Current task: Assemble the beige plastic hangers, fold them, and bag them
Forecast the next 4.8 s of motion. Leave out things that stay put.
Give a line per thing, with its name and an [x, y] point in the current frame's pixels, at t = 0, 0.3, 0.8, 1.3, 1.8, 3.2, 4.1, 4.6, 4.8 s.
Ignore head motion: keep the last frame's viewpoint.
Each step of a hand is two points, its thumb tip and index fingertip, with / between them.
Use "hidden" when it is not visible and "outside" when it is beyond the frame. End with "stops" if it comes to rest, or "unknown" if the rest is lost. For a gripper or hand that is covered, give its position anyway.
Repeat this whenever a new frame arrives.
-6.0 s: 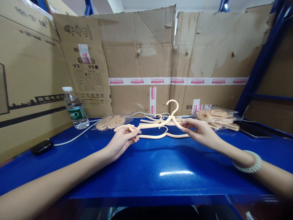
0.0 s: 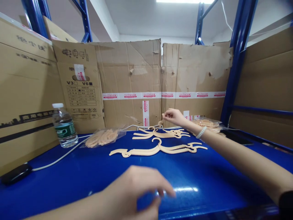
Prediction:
beige plastic hanger body: [152, 134] [152, 134] [152, 134] [154, 131] [162, 133] [161, 146] [161, 140] [159, 147] [159, 148]
beige hanger end piece: [163, 120] [151, 133] [130, 134] [126, 139] [122, 140] [124, 144] [122, 153] stops
left hand: [155, 182]/[167, 177] [151, 143]/[150, 139] [137, 138]/[134, 144] [130, 139]/[127, 146] [133, 146]/[131, 147] [133, 149]/[128, 151] [146, 187]/[155, 181] [145, 187]/[152, 173] [145, 185]/[151, 171]
right hand: [162, 117]/[164, 119] [151, 127]/[155, 130] [163, 136]/[161, 136] [163, 134]/[164, 134] [173, 138]/[171, 138] [174, 149]/[171, 150] [172, 146]/[168, 144] [172, 156]/[170, 157] [174, 156]/[172, 158]

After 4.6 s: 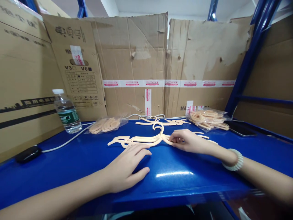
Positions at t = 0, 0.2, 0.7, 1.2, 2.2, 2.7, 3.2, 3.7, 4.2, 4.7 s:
left hand: [147, 169]/[154, 158] [147, 168]/[153, 156] [146, 161]/[150, 150] [144, 162]/[144, 139] [141, 158]/[142, 138] [141, 159]/[142, 138] [140, 159]/[143, 138] [144, 161]/[147, 139] [146, 165]/[150, 144] [145, 165]/[148, 143]
right hand: [174, 143]/[171, 144] [175, 144]/[174, 145] [175, 144]/[172, 142] [177, 143]/[174, 138] [180, 139]/[177, 136] [180, 139]/[176, 136] [180, 139]/[176, 136] [184, 132]/[181, 127] [189, 128]/[185, 126] [189, 137]/[185, 132]

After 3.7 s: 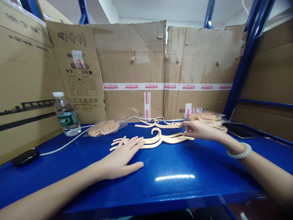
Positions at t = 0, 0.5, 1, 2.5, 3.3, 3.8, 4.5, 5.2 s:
beige hanger end piece: hidden hidden hidden hidden [178, 122] [177, 122] [145, 138] [135, 130]
left hand: [143, 164]/[147, 142] [145, 168]/[149, 147] [144, 169]/[148, 146] [150, 164]/[163, 153] [150, 163]/[164, 153] [150, 164]/[163, 154] [153, 148]/[152, 134] [144, 132]/[140, 140]
right hand: [183, 134]/[180, 130] [187, 131]/[184, 128] [188, 139]/[184, 134] [167, 122]/[165, 122] [178, 122]/[177, 121] [178, 124]/[176, 122] [154, 139]/[154, 135] [165, 127]/[164, 128]

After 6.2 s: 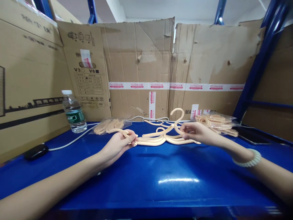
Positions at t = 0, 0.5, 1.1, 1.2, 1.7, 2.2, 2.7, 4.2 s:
beige plastic hanger body: [171, 127] [169, 131] [166, 133] [166, 132] [168, 135] [168, 135] [168, 136] [166, 136]
beige hanger end piece: [125, 133] [128, 135] [126, 136] [126, 135] [127, 134] [128, 135] [127, 135] [128, 139]
left hand: [138, 135]/[135, 138] [140, 139]/[134, 141] [139, 143]/[131, 142] [139, 143]/[130, 142] [136, 141]/[130, 140] [134, 141]/[131, 139] [136, 143]/[131, 141] [147, 168]/[151, 161]
right hand: [180, 136]/[182, 135] [178, 139]/[182, 139] [177, 145]/[179, 143] [177, 144]/[179, 143] [179, 141]/[181, 141] [180, 141]/[182, 140] [179, 142]/[182, 142] [182, 148]/[181, 148]

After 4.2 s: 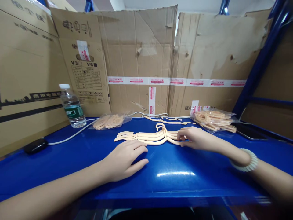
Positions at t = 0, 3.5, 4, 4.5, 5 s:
beige hanger end piece: [176, 119] [176, 119] [176, 119] [176, 119] [170, 117]

